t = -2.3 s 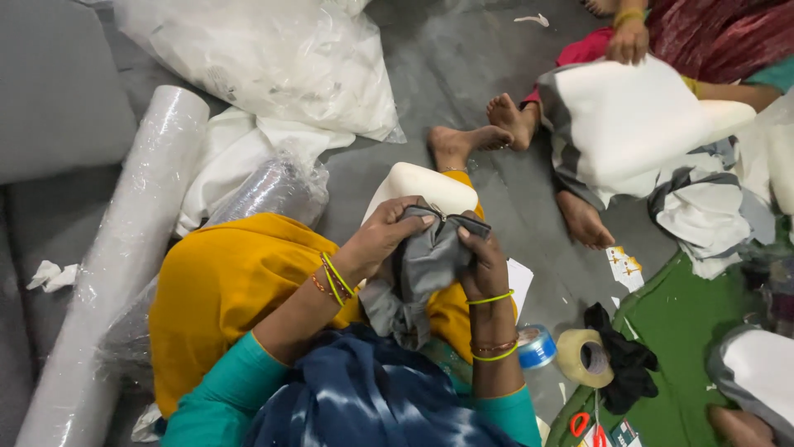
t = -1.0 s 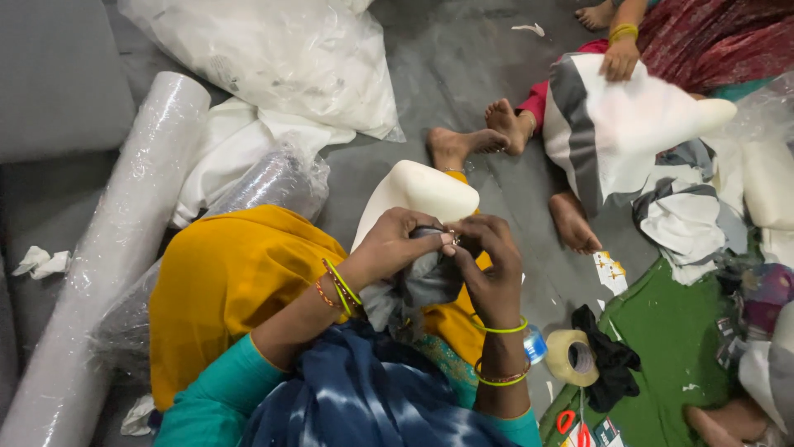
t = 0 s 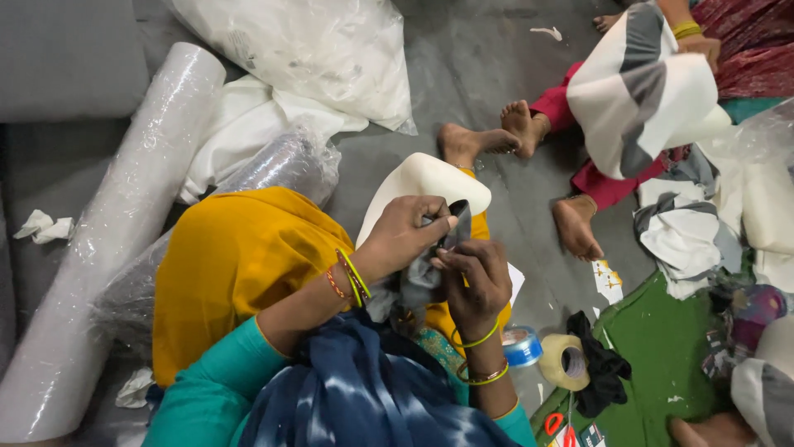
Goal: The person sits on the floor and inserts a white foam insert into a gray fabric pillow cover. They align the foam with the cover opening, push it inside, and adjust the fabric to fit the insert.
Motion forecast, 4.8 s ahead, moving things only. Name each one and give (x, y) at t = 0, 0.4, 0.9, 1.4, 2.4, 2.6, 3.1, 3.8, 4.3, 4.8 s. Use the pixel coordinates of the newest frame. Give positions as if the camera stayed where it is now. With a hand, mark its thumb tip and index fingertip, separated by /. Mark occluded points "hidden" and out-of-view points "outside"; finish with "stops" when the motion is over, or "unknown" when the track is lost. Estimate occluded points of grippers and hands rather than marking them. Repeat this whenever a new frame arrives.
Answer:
left hand: (456, 221)/(441, 228) (449, 223)/(448, 236) (452, 227)/(446, 245) (450, 224)/(439, 231) (447, 220)/(440, 227) (449, 221)/(445, 227) (451, 260)/(454, 239) (454, 263)/(451, 247) (450, 246)/(463, 239) (454, 260)/(462, 258)
right hand: (434, 258)/(446, 254) (461, 239)/(465, 241) (461, 236)/(463, 236) (443, 243)/(453, 244) (445, 230)/(454, 239) (450, 231)/(456, 237) (463, 232)/(467, 234) (469, 219)/(471, 225) (473, 221)/(475, 224) (476, 237)/(479, 239)

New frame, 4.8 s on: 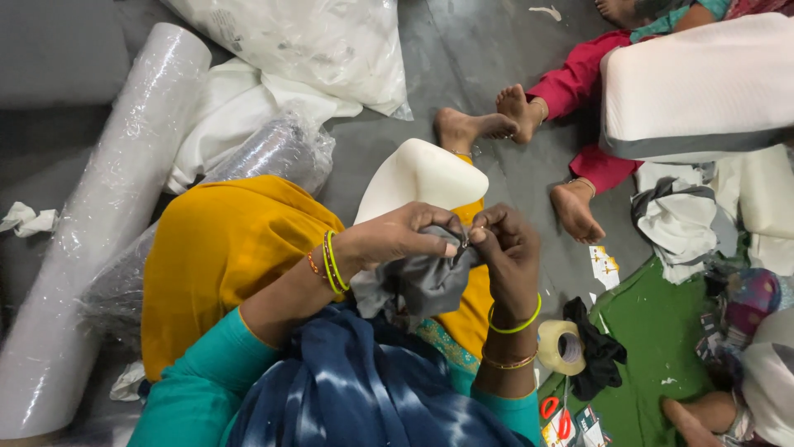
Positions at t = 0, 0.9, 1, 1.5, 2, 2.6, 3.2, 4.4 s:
gray fabric pillow cover: (419, 278) (411, 283) (411, 279) (407, 274) (417, 274) (444, 292) (420, 242) (445, 244)
left hand: (453, 253)/(461, 250) (454, 241)/(452, 252) (453, 234)/(448, 245) (452, 227)/(448, 238) (442, 233)/(443, 240) (443, 284)/(470, 255) (424, 196)/(437, 197) (437, 211)/(454, 200)
right hand: (475, 229)/(478, 231) (437, 256)/(457, 250) (433, 257)/(451, 254) (439, 258)/(452, 253) (477, 256)/(473, 242) (511, 252)/(521, 250) (504, 226)/(497, 206) (522, 199)/(509, 197)

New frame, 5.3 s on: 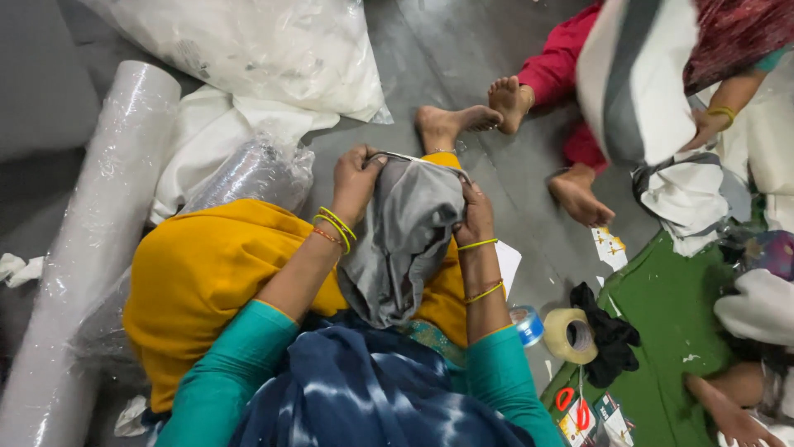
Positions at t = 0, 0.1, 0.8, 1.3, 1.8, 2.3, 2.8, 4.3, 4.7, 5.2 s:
gray fabric pillow cover: (402, 233) (401, 236) (403, 232) (403, 232) (418, 230) (415, 225) (406, 239) (412, 231) (416, 228) (412, 224)
white foam insert: (399, 158) (399, 158) (389, 152) (367, 214) (387, 190) (372, 169) (373, 120) (374, 139) (382, 135) (393, 132)
left hand: (384, 158)/(382, 159) (385, 162)/(387, 164) (376, 166)/(375, 162) (391, 159)/(395, 138) (404, 169)/(400, 172) (398, 169)/(396, 174) (418, 198)/(410, 151) (395, 184)/(393, 178) (384, 178)/(384, 170) (380, 174)/(380, 171)
right hand: (463, 177)/(458, 176) (459, 178)/(451, 174) (452, 173)/(440, 173) (464, 196)/(464, 179) (479, 171)/(467, 171) (456, 165)/(459, 164) (424, 176)/(433, 171) (445, 189)/(454, 176) (475, 189)/(482, 181) (465, 195)/(469, 188)

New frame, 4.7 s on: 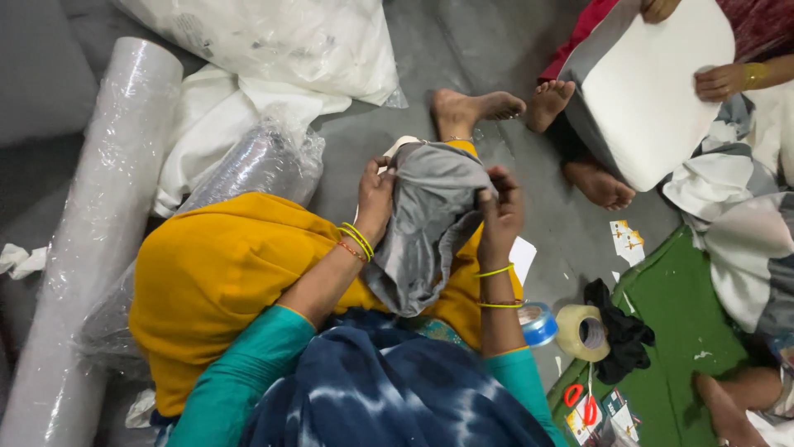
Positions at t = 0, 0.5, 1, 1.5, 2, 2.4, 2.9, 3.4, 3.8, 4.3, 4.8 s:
gray fabric pillow cover: (424, 223) (420, 220) (418, 215) (425, 212) (426, 209) (422, 212) (413, 216) (412, 209) (434, 187) (445, 192) (433, 183)
white foam insert: (397, 150) (395, 147) (394, 143) (392, 152) (389, 148) (384, 154) (381, 146) (366, 186) (375, 210) (400, 250) (385, 249)
left hand: (392, 169)/(392, 159) (388, 164)/(388, 161) (391, 163)/(394, 165) (398, 167)/(404, 175) (390, 175)/(394, 171) (390, 173)/(410, 180) (368, 186)/(387, 187) (384, 236)/(388, 227) (440, 252)/(463, 221) (416, 217)/(430, 198) (405, 205)/(412, 191)
right hand: (490, 187)/(497, 179) (478, 192)/(482, 185) (451, 213)/(464, 198) (469, 227)/(451, 210) (467, 235)/(448, 225) (454, 224)/(441, 214) (435, 227)/(427, 217) (437, 226)/(417, 225) (442, 232)/(427, 226) (428, 240)/(434, 225) (394, 265)/(413, 249)

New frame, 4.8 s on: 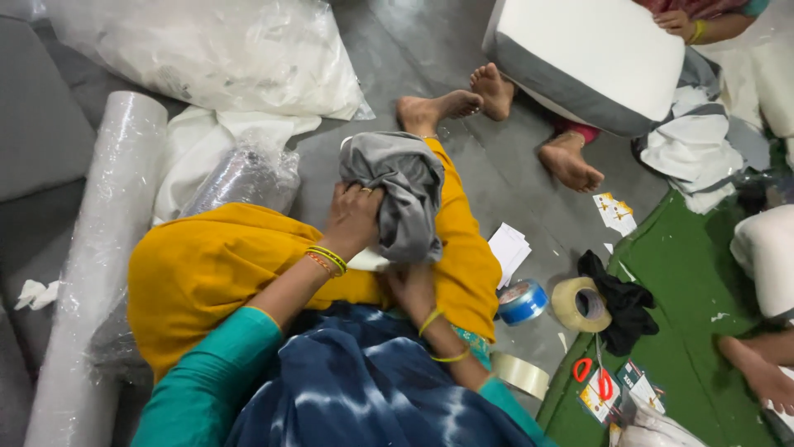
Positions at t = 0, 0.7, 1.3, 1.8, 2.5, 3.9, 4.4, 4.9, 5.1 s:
gray fabric pillow cover: (399, 186) (403, 165) (350, 131) (347, 147) (350, 158) (399, 160) (412, 167) (420, 190) (423, 194)
white foam insert: (368, 257) (376, 240) (386, 210) (369, 218) (368, 243) (389, 227) (391, 233) (388, 247) (388, 250)
left hand: (377, 211)/(381, 197) (382, 183)/(386, 172) (365, 169)/(341, 167) (362, 180)/(346, 177) (360, 192)/(347, 187) (371, 208)/(366, 182) (371, 215)/(372, 188) (368, 229)/(371, 197) (370, 230)/(372, 200)
right hand: (383, 272)/(399, 254) (383, 267)/(411, 222) (388, 212)/(425, 173) (355, 239)/(398, 185) (355, 207)/(361, 199) (419, 193)/(414, 181) (423, 201)/(418, 186) (439, 242)/(432, 222) (438, 250)/(430, 229)

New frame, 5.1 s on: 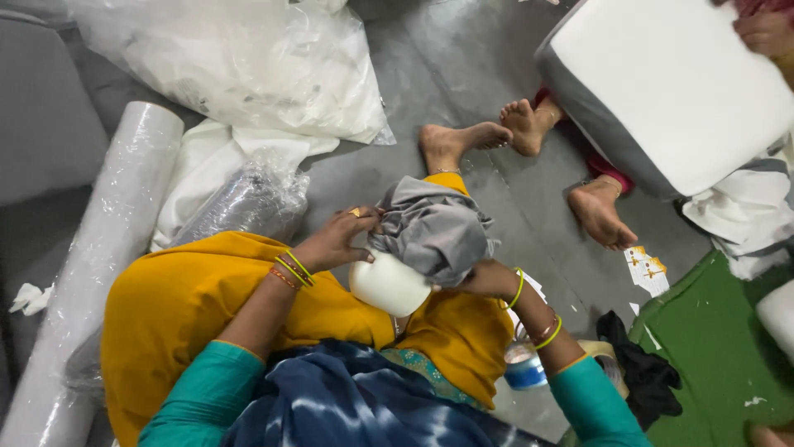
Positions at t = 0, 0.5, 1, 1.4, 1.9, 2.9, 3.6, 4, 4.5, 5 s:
gray fabric pillow cover: (432, 228) (422, 219) (419, 204) (420, 198) (423, 192) (416, 248) (413, 240) (419, 226) (407, 216) (418, 215)
white foam insert: (390, 283) (384, 273) (381, 263) (383, 256) (388, 255) (391, 341) (392, 333) (397, 316) (424, 295) (413, 299)
left hand: (372, 262)/(378, 231) (376, 248)/(372, 221) (373, 227)/(368, 212) (368, 215)/(367, 201) (381, 228)/(379, 202) (375, 321)/(377, 283) (381, 295)/(375, 268) (400, 286)/(386, 265) (396, 287)/(392, 259) (409, 274)/(399, 255)
right hand: (441, 287)/(437, 263) (412, 242)/(416, 221) (407, 254)/(412, 223) (417, 241)/(428, 213) (411, 235)/(423, 225) (422, 340)/(431, 311) (428, 299)/(437, 286) (416, 294)/(436, 285) (447, 267)/(449, 259) (428, 278)/(447, 275)

